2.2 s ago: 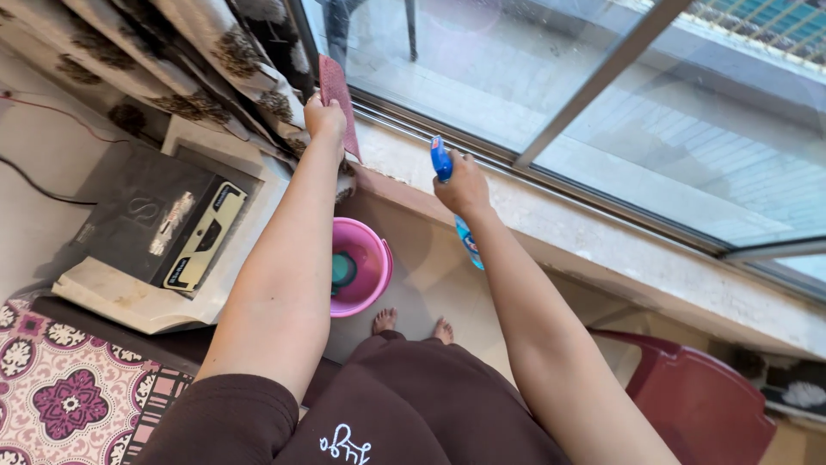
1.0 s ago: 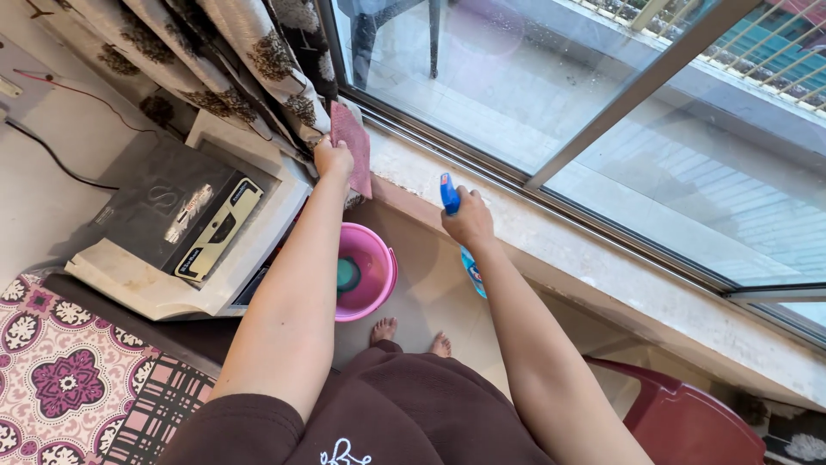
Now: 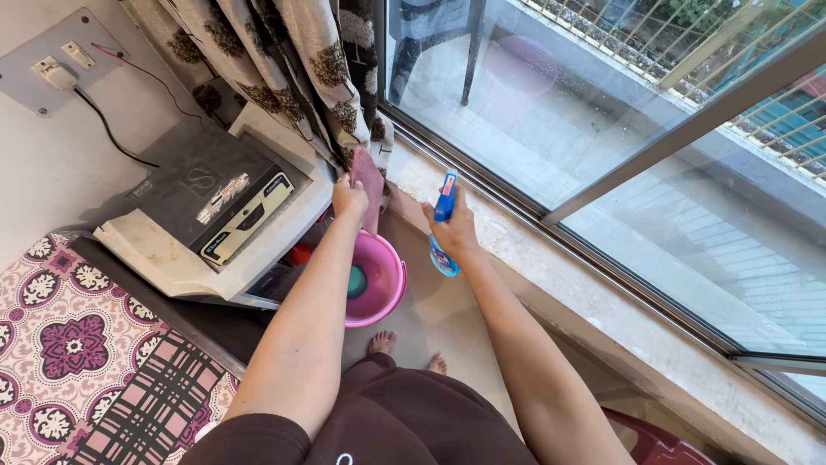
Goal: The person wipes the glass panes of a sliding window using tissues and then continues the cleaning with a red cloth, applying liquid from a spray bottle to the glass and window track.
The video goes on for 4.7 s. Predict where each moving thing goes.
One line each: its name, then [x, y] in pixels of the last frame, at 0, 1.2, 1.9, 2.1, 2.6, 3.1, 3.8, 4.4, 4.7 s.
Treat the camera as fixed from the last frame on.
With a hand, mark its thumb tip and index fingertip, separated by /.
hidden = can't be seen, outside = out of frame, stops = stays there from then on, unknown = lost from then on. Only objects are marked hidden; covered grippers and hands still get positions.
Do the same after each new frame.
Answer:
red cloth: [368, 185] [514, 238] [572, 256] [566, 264] [586, 259] [577, 261] [621, 284] [629, 206] [623, 151]
blue spray bottle: [444, 230] [603, 289] [649, 320] [649, 322] [645, 315] [646, 315] [670, 319] stops
left hand: [358, 181]/[355, 175] [513, 229]/[514, 221] [561, 264]/[566, 262] [563, 267]/[567, 261] [577, 274]/[580, 262] [573, 272]/[578, 259] [609, 293]/[623, 288] [612, 220]/[624, 225] [600, 158]/[605, 153]
right hand: [424, 205]/[445, 193] [588, 275]/[619, 281] [633, 317]/[653, 316] [636, 327]/[653, 318] [632, 322]/[650, 314] [623, 320]/[649, 302] [638, 277]/[621, 276] [625, 218]/[621, 228] [622, 168]/[618, 170]

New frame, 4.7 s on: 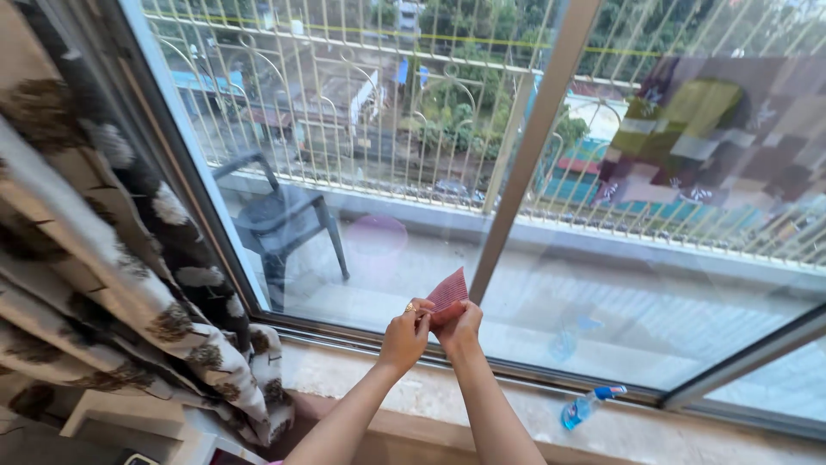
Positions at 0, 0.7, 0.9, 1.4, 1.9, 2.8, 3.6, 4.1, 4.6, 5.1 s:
red cloth: [447, 297] [505, 189] [492, 180] [432, 177] [309, 157] [297, 190] [474, 215] [374, 203] [270, 201] [285, 208]
left hand: [427, 315]/[430, 308] [435, 237]/[441, 234] [464, 224]/[465, 199] [433, 205]/[408, 172] [319, 173]/[286, 152] [315, 195]/[280, 195] [500, 226]/[460, 218] [385, 203]/[354, 206] [269, 194]/[250, 201] [287, 206]/[272, 212]
right hand: [459, 306]/[455, 309] [474, 213]/[501, 187] [461, 198]/[484, 172] [418, 199]/[415, 174] [304, 180]/[288, 153] [310, 218]/[279, 207] [472, 254]/[452, 232] [375, 237]/[354, 218] [283, 230]/[257, 215] [304, 235]/[279, 222]

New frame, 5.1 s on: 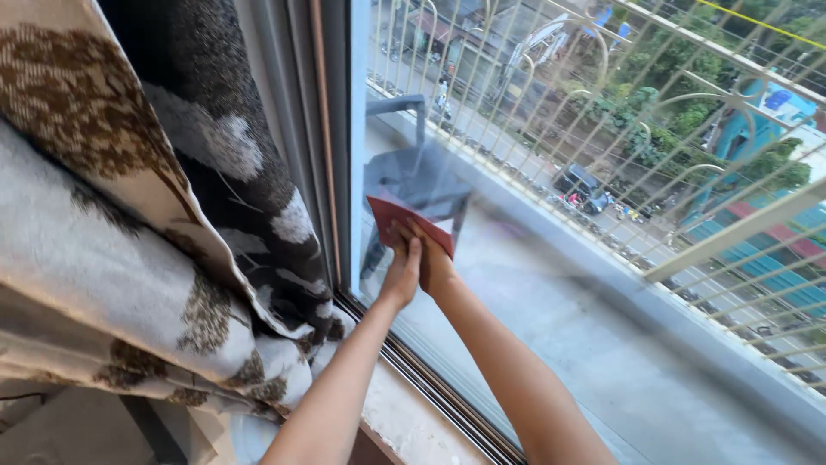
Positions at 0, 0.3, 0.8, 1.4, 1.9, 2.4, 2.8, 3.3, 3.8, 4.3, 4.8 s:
red cloth: [410, 227] [500, 304] [626, 421] [638, 455] [714, 459] [657, 444] [646, 424] [639, 416] [508, 301] [400, 202] [383, 208]
left hand: [416, 242]/[393, 225] [519, 321]/[480, 299] [633, 439]/[585, 387] [585, 451]/[596, 416] [634, 442]/[653, 411] [595, 435]/[614, 412] [578, 429]/[595, 406] [572, 419]/[589, 388] [462, 307]/[467, 274] [379, 229]/[354, 193] [383, 242]/[373, 203]
right hand: [415, 268]/[395, 237] [509, 338]/[480, 309] outside/[630, 433] outside [650, 418]/[731, 445] [597, 434]/[636, 416] [594, 427]/[638, 405] [592, 425]/[634, 407] [474, 319]/[505, 298] [387, 234]/[391, 201] [386, 243]/[376, 207]

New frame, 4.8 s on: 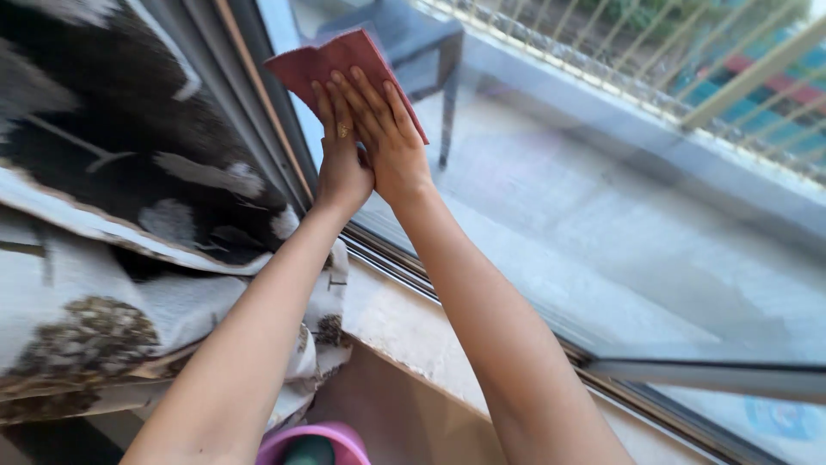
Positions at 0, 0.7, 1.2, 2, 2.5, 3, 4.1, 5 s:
red cloth: [348, 88] [606, 257] [720, 316] [785, 227] [665, 126] [560, 122] [673, 294] [647, 232]
left hand: [360, 147]/[331, 81] [583, 307]/[608, 264] [657, 341]/[704, 322] [709, 252]/[765, 243] [573, 171]/[600, 123] [532, 175]/[531, 121] [618, 314]/[650, 292] [608, 266]/[608, 220]
right hand: [366, 147]/[337, 83] [573, 308]/[598, 262] [649, 324]/[701, 306] [688, 247]/[779, 233] [566, 182]/[611, 126] [536, 184]/[550, 133] [620, 311]/[664, 292] [608, 263]/[630, 234]

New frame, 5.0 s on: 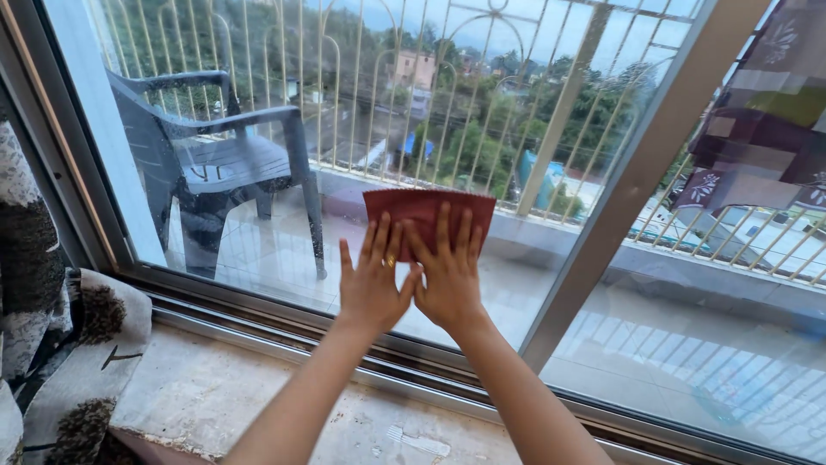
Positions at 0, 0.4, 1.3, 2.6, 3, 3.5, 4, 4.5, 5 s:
red cloth: [427, 225] [365, 271] [445, 274] [310, 239] [383, 283] [378, 238] [319, 198] [262, 178] [272, 95]
left hand: [417, 273]/[396, 226] [375, 317]/[345, 278] [445, 324]/[428, 269] [314, 294]/[298, 256] [380, 337]/[363, 296] [375, 291]/[352, 250] [308, 244]/[293, 218] [272, 299]/[259, 262] [274, 307]/[259, 275]
right hand: [413, 267]/[408, 223] [368, 314]/[355, 272] [420, 310]/[423, 272] [312, 275]/[292, 243] [385, 312]/[364, 282] [374, 275]/[354, 239] [317, 236]/[293, 199] [269, 203]/[242, 183] [265, 135]/[238, 93]

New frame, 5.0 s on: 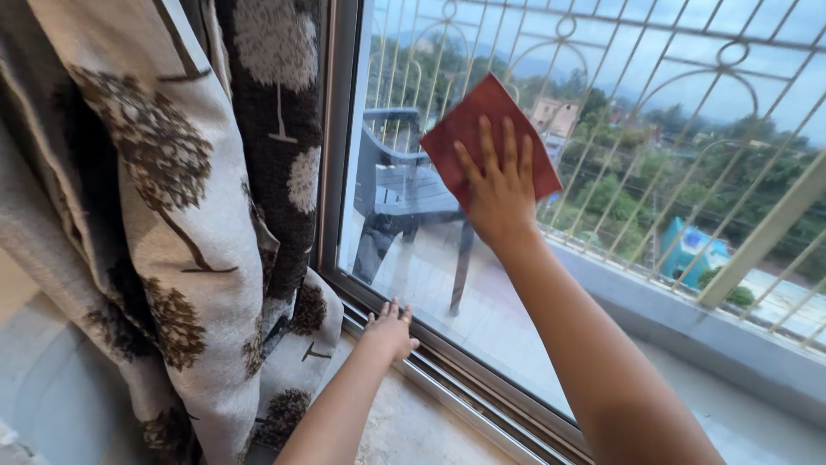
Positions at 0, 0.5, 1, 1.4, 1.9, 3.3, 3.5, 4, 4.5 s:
red cloth: [490, 147] [439, 144] [552, 178] [497, 125] [453, 99] [409, 232] [453, 78] [413, 279] [518, 140]
left hand: [415, 344]/[406, 306] [411, 295]/[388, 264] [420, 256]/[420, 192] [336, 216]/[341, 165] [308, 169]/[347, 145] [330, 172]/[345, 141] [328, 176]/[346, 144] [333, 177]/[345, 144] [336, 181]/[345, 152]
right hand: [470, 183]/[459, 141] [426, 182]/[409, 157] [523, 218]/[512, 174] [474, 166]/[451, 130] [431, 139]/[411, 108] [413, 255]/[391, 230] [429, 126]/[417, 93] [416, 302]/[393, 278] [496, 185]/[472, 143]

